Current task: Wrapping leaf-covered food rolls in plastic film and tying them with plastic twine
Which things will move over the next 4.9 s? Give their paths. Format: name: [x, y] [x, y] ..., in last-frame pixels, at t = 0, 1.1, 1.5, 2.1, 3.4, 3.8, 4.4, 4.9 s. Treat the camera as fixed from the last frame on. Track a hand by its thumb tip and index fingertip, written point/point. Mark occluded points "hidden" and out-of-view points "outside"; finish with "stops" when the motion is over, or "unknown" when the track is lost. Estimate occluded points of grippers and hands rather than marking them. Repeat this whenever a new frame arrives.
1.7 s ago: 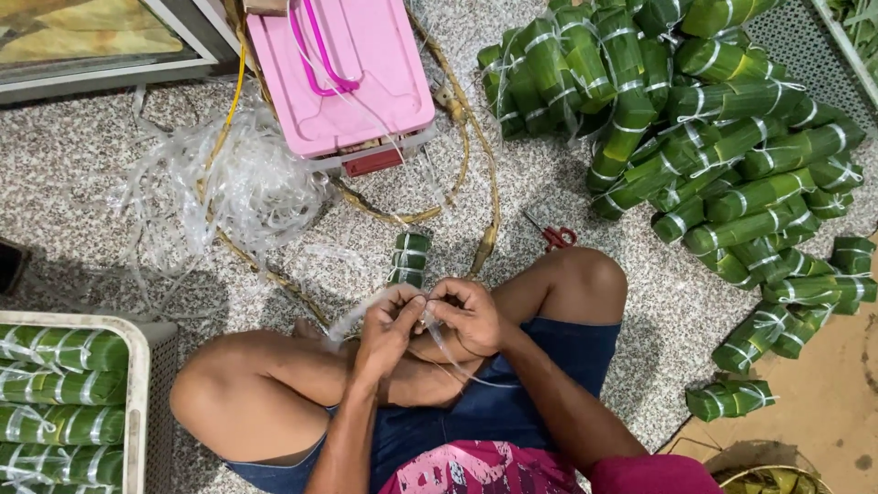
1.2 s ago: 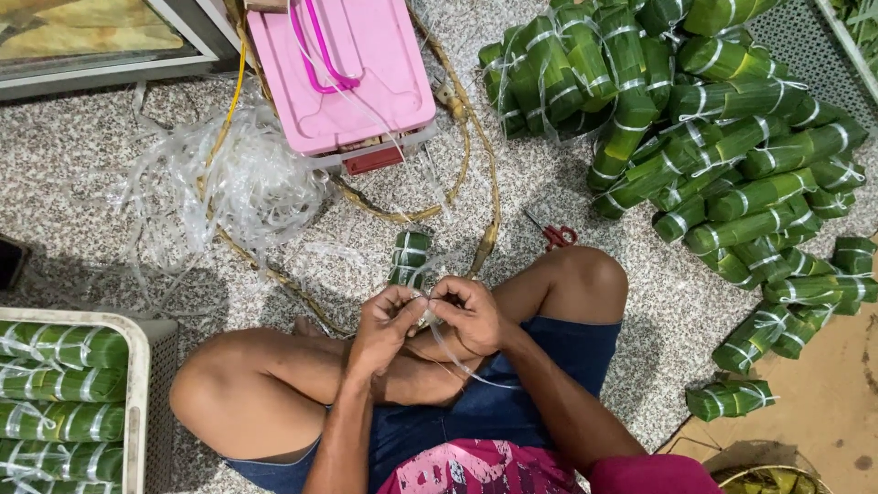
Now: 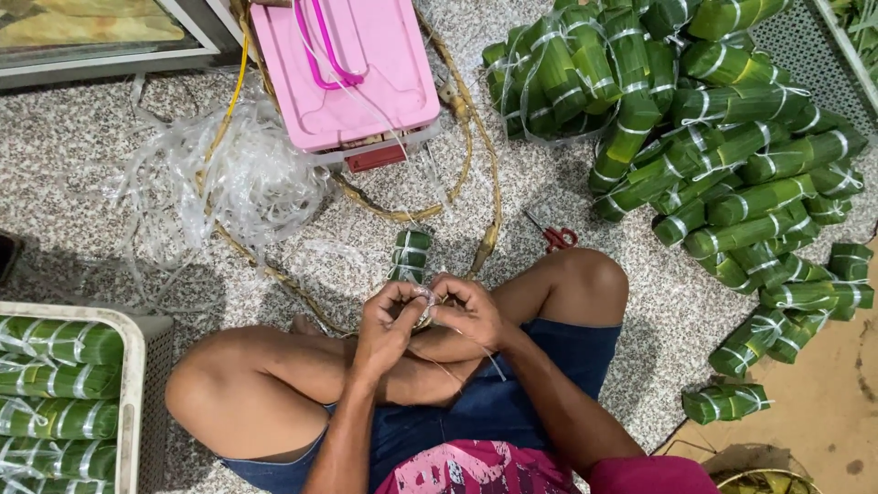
strand of clear plastic twine: [428, 302] [414, 313] [424, 320] [394, 362] [407, 330] [424, 339] [413, 333] [415, 330]
left hand: [425, 301]/[426, 300] [378, 328]/[378, 316] [397, 350]/[400, 355] [398, 371]/[393, 373] [406, 336]/[410, 324] [414, 344]/[415, 330] [411, 338]/[408, 331] [410, 338]/[407, 331]
right hand: [425, 314]/[434, 311] [453, 309]/[457, 307] [467, 277]/[468, 269] [408, 351]/[411, 346] [419, 344]/[413, 338] [427, 341]/[428, 340] [425, 337]/[422, 331] [423, 336]/[417, 332]

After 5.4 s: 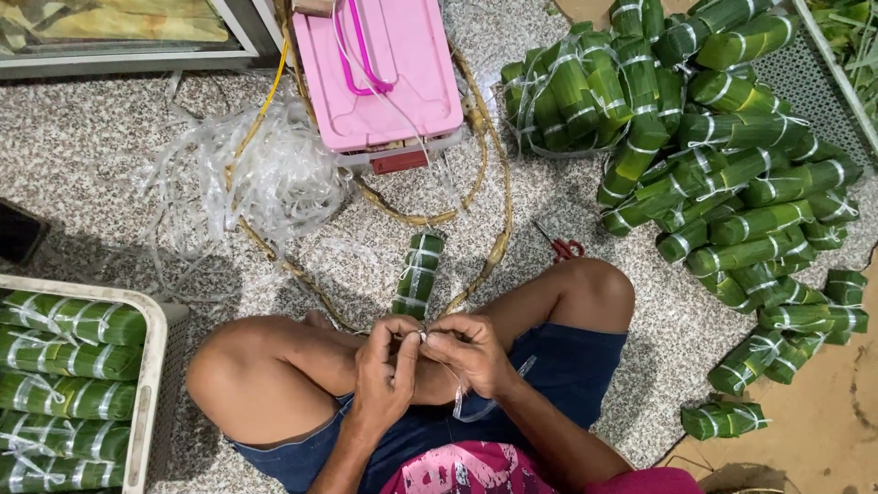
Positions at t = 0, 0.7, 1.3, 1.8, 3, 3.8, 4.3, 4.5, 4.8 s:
strand of clear plastic twine: [424, 336] [430, 338] [424, 336] [475, 354] [425, 345] [434, 334] [432, 332] stops
left hand: [414, 338]/[414, 331] [424, 339]/[422, 333] [415, 334]/[405, 312] [458, 373]/[466, 366] [420, 343]/[423, 333] [432, 341]/[437, 330] [434, 340]/[434, 337] stops
right hand: [434, 343]/[428, 338] [438, 341]/[433, 345] [433, 348]/[430, 345] [497, 295]/[491, 298] [440, 355]/[430, 351] [445, 348]/[445, 343] [443, 345]/[443, 339] [446, 342]/[445, 338] [444, 346]/[442, 331]

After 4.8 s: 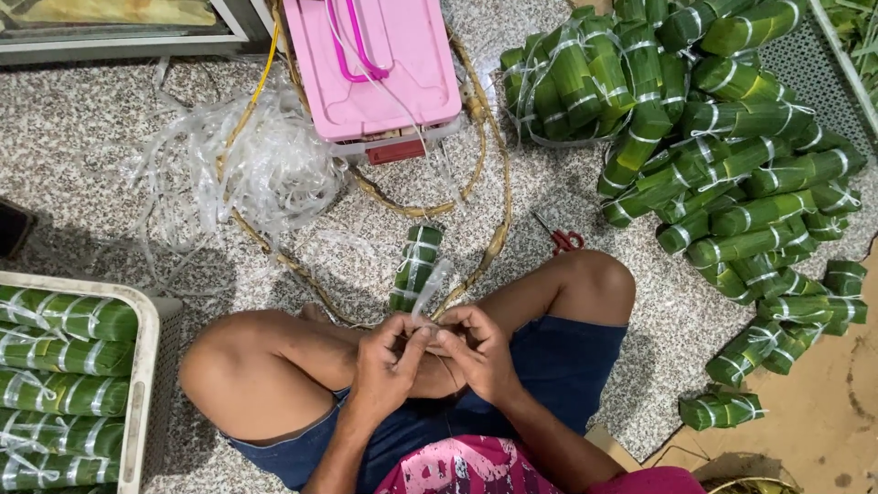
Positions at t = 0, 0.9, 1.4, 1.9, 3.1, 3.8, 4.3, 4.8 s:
strand of clear plastic twine: [428, 321] [424, 339] [418, 345] [409, 338] [424, 335] stops
left hand: [425, 335]/[430, 331] [421, 342]/[426, 322] [412, 323]/[414, 313] [392, 314]/[399, 306] [422, 333]/[423, 326] stops
right hand: [443, 339]/[441, 325] [440, 343]/[435, 333] [430, 402]/[431, 388] [417, 366]/[422, 367] [424, 341]/[422, 336] [428, 340]/[426, 334] stops

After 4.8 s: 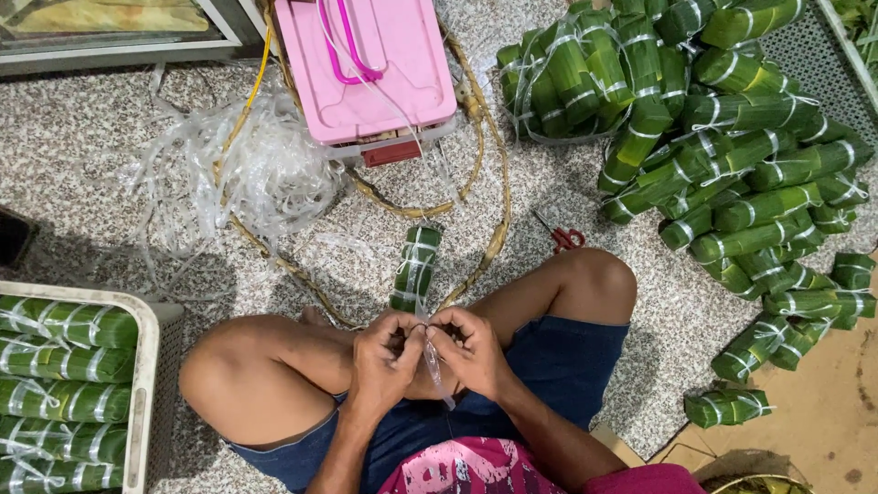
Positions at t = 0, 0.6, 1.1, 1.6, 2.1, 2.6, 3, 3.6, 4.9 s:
green leaf-wrapped food roll: [416, 269] [416, 269] [416, 269] [416, 269] [416, 269] [423, 272] [444, 279] [445, 315] [440, 366]
strand of clear plastic twine: [425, 332] [430, 330] [429, 326] [438, 329] [535, 333] [553, 356] [566, 372] [497, 381] [449, 391]
left hand: [419, 334]/[422, 330] [425, 331]/[426, 325] [421, 326]/[426, 322] [340, 313]/[346, 309] [359, 315]/[350, 298] [443, 274]/[401, 261] [429, 314]/[403, 283] [424, 338]/[435, 329] [438, 399]/[438, 332]
right hand: [432, 336]/[430, 333] [437, 331]/[436, 331] [437, 331]/[437, 330] [516, 276]/[505, 274] [807, 283]/[793, 312] [591, 311]/[583, 286] [455, 331]/[458, 282] [476, 335]/[454, 315] [462, 367]/[447, 347]

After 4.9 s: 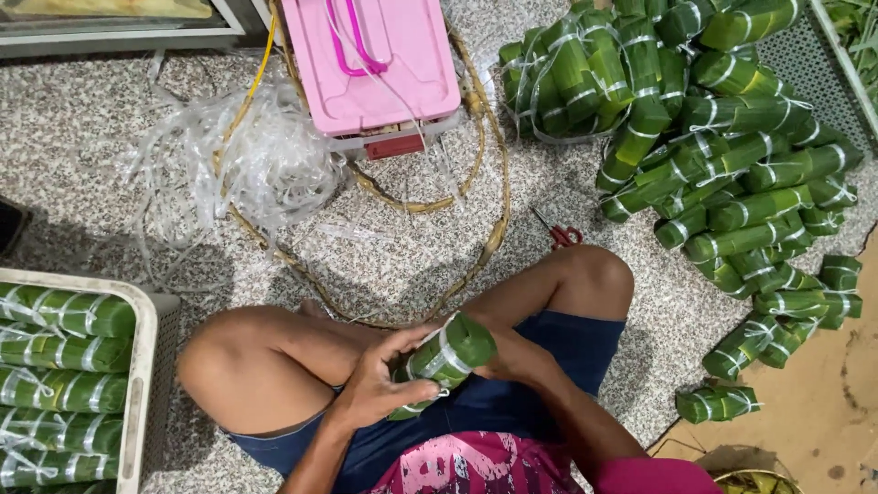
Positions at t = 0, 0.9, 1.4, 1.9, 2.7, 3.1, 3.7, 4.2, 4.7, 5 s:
green leaf-wrapped food roll: [439, 361] [421, 318] [461, 371] [453, 374] [438, 359] [415, 309] [422, 298] [411, 276] [414, 271] [416, 271]
strand of clear plastic twine: [446, 387] [451, 360] [441, 348] [439, 340] [446, 331] [443, 327] [417, 299] [392, 273] [396, 269] [400, 267]
left hand: [436, 394]/[436, 328] [423, 352]/[394, 315] [448, 398]/[426, 360] [445, 412]/[427, 361] [432, 397]/[414, 348] [415, 330]/[388, 304] [374, 246]/[387, 252] [362, 236]/[364, 238] [357, 230]/[361, 234] [358, 229]/[358, 232]
right hand: [459, 363]/[444, 343] [471, 386]/[469, 380] [443, 348]/[451, 344] [438, 331]/[440, 331] [435, 347]/[432, 335] [435, 336]/[418, 313] [412, 306]/[425, 302] [404, 296]/[425, 290] [405, 291]/[423, 292] [408, 286]/[429, 296]

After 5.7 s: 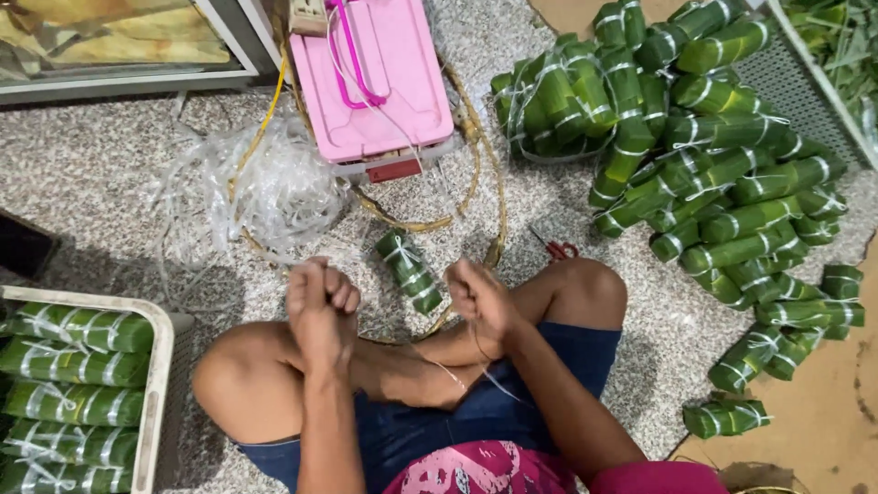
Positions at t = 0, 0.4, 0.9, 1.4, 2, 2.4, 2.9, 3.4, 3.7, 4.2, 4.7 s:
strand of clear plastic twine: [460, 305] [363, 338] [441, 302] [420, 319] [431, 333] [428, 334] [426, 330] [426, 338] [422, 332] stops
left hand: [310, 260]/[320, 261] [270, 275]/[283, 272] [414, 326]/[414, 301] [391, 329]/[389, 325] [431, 349]/[425, 311] [424, 339]/[424, 333] [417, 333]/[414, 328] [419, 337]/[411, 344] [412, 329]/[407, 341] [419, 338]/[417, 334] [420, 333]/[423, 324]
right hand: [458, 262]/[443, 275] [391, 356]/[407, 369] [459, 298]/[447, 307] [451, 307]/[437, 310] [440, 338]/[430, 325] [434, 342]/[429, 337] [435, 343]/[431, 334] [436, 350]/[430, 347] [440, 340]/[434, 335] [440, 335]/[435, 333] [442, 331]/[437, 320]

